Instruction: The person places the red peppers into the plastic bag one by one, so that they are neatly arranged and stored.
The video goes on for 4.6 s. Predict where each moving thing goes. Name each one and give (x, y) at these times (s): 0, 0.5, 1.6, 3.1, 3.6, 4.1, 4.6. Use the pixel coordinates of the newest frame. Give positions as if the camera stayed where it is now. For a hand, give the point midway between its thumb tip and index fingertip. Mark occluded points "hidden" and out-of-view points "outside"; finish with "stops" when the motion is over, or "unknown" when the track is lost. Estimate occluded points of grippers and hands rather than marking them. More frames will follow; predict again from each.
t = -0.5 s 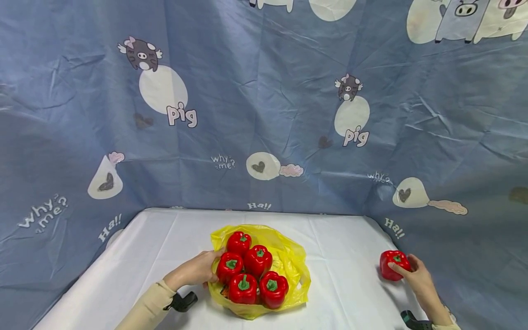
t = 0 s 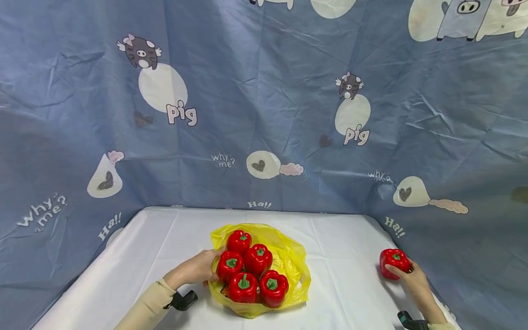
red bell pepper: (394, 263) (393, 263) (386, 259) (334, 244) (312, 242) (297, 241) (287, 248)
right hand: (393, 261) (389, 264) (381, 260) (327, 247) (304, 245) (290, 245) (281, 249)

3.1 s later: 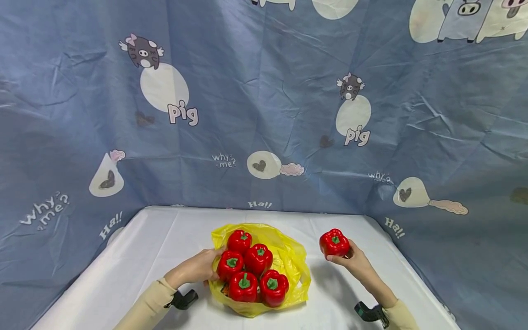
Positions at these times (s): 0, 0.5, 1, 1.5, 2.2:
red bell pepper: (334, 244) (312, 242) (298, 241) (288, 248) (284, 254)
right hand: (328, 247) (305, 245) (291, 245) (281, 249) (278, 256)

